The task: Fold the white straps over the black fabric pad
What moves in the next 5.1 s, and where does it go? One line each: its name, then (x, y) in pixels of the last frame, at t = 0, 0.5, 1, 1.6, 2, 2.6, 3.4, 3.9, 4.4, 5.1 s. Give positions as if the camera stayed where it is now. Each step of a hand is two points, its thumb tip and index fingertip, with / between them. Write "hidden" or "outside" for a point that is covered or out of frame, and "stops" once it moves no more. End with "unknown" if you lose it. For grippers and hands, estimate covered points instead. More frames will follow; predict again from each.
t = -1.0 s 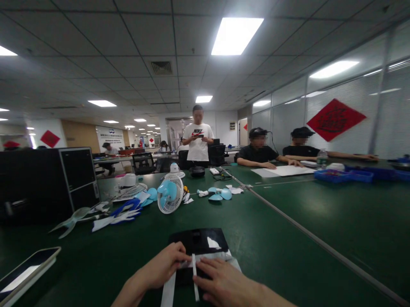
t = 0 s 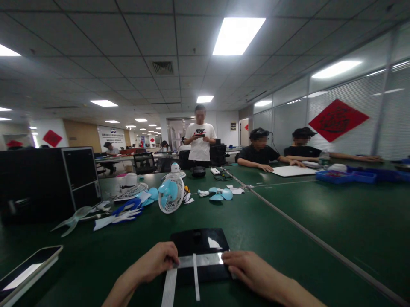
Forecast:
black rectangular pad: (200, 256) (200, 255) (200, 255) (211, 244) (271, 228) (291, 239) stops
translucent strip with white straps: (198, 260) (197, 261) (196, 260) (206, 242) (261, 220) (281, 231) (282, 232) (278, 230) (261, 192) (251, 206)
left hand: (173, 266)/(180, 270) (169, 268)/(179, 266) (168, 271)/(179, 262) (156, 238)/(157, 236) (155, 244)/(156, 240) stops
right hand: (230, 269)/(218, 268) (230, 262)/(223, 264) (203, 239)/(198, 232) (214, 225)/(214, 224) (275, 214)/(277, 221) (297, 223)/(301, 230) (302, 251)/(307, 254) (303, 247)/(301, 246) (285, 203)/(284, 200) (253, 211)/(253, 211)

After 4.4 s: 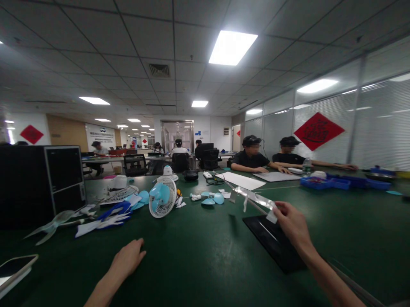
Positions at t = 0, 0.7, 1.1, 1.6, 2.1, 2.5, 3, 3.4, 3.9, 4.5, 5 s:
black rectangular pad: (277, 241) (277, 241) (277, 241) (278, 221) (203, 262) (191, 264) stops
translucent strip with white straps: (250, 196) (241, 210) (239, 213) (239, 213) (239, 213) (239, 213) (239, 213) (239, 213) (241, 211) (212, 195) (181, 224)
left hand: (142, 254)/(144, 246) (142, 253)/(144, 246) (143, 253)/(144, 245) (143, 253)/(144, 245) (147, 249)/(147, 244) (168, 260)/(166, 239) (168, 263)/(166, 240) (168, 263)/(166, 241) (168, 263)/(165, 240) (156, 227)/(155, 218) (156, 225)/(162, 225)
right hand: (272, 207)/(271, 204) (242, 214)/(243, 215) (280, 226)/(284, 228) (287, 212)/(289, 215) (204, 240)/(201, 238) (190, 250)/(187, 241) (199, 260)/(194, 242) (223, 220)/(224, 215) (241, 218)/(242, 220) (230, 205)/(230, 211) (210, 226)/(213, 231)

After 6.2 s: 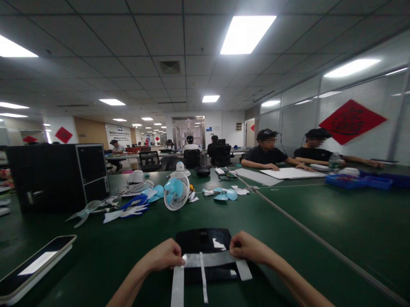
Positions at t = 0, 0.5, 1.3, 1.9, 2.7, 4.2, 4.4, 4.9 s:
left hand: (184, 263)/(178, 267) (184, 263)/(179, 266) (186, 263)/(191, 258) (187, 263)/(204, 264) (188, 263)/(203, 263) (178, 264)/(189, 265) stops
right hand: (233, 253)/(231, 256) (232, 252)/(229, 253) (233, 254)/(230, 253) (213, 278)/(200, 276) (217, 302)/(202, 293) (235, 267)/(225, 265) stops

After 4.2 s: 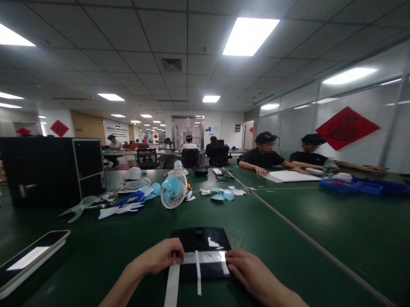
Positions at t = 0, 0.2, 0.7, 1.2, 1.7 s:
left hand: (173, 261)/(184, 262) (172, 261)/(184, 262) (172, 263)/(183, 261) (162, 232)/(162, 234) (155, 234)/(155, 234)
right hand: (230, 265)/(219, 263) (230, 266)/(219, 263) (230, 266)/(222, 263) (214, 243)/(208, 233) (200, 236)/(196, 233)

